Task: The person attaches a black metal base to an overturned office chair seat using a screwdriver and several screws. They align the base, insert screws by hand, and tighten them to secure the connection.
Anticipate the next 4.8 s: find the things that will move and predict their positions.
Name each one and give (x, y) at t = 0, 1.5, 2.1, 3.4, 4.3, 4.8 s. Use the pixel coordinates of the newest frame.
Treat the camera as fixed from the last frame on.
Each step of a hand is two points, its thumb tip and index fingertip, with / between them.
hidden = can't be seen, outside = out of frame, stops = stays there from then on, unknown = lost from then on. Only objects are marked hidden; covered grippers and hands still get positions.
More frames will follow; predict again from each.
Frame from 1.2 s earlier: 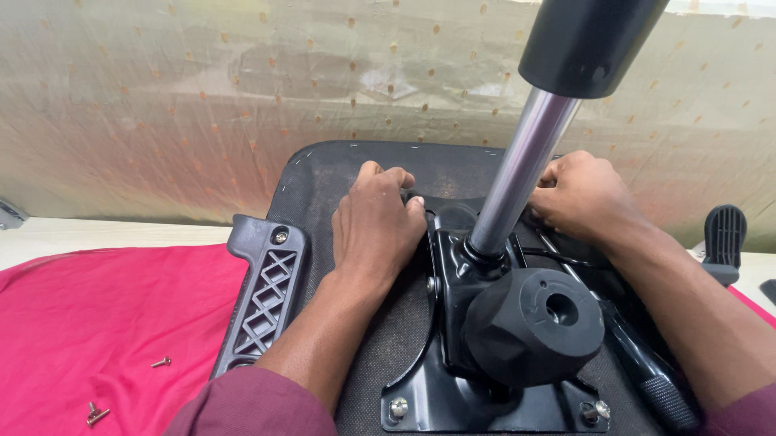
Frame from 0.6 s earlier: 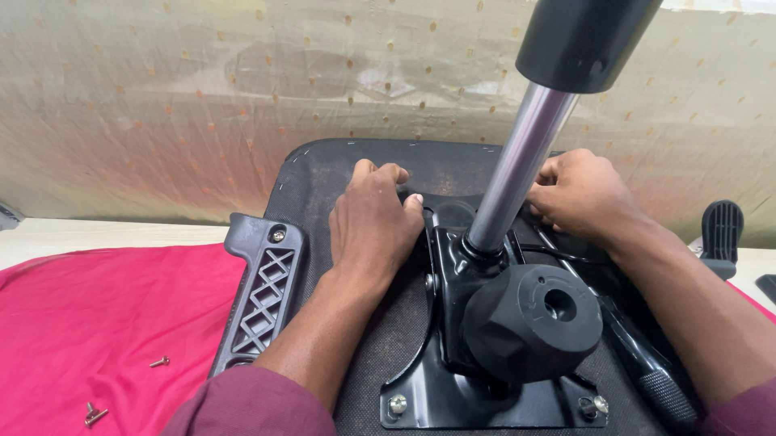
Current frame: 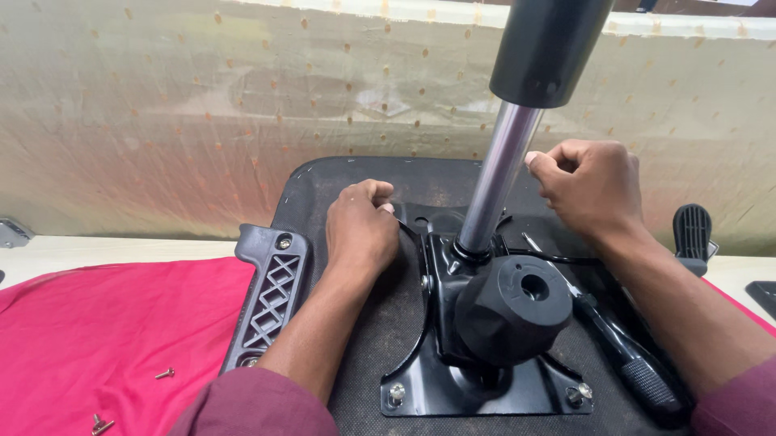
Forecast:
large black-handled screwdriver: (600, 325) outside (422, 410) (422, 375) (468, 356) (450, 357)
silver screw: (396, 392) (396, 392) (408, 410) hidden (405, 410) (405, 409)
left hand: (386, 206)/(387, 187) outside/(402, 390) (435, 428)/(410, 384) (409, 419)/(401, 403) (417, 423)/(397, 382) (422, 421)/(396, 391)
right hand: (535, 158)/(540, 183) outside outside/(430, 288) (369, 379)/(400, 194) (442, 331)/(489, 158) (363, 358)/(417, 204)

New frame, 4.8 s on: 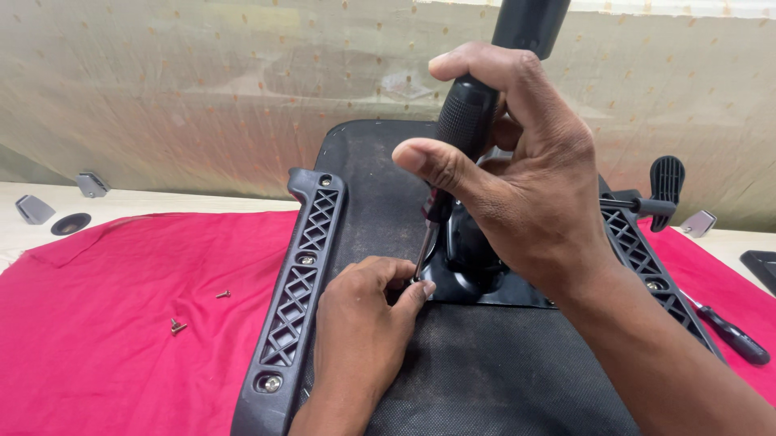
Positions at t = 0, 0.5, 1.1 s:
right hand: (396, 163)/(431, 71) (402, 138)/(423, 81) (404, 120)/(416, 82)

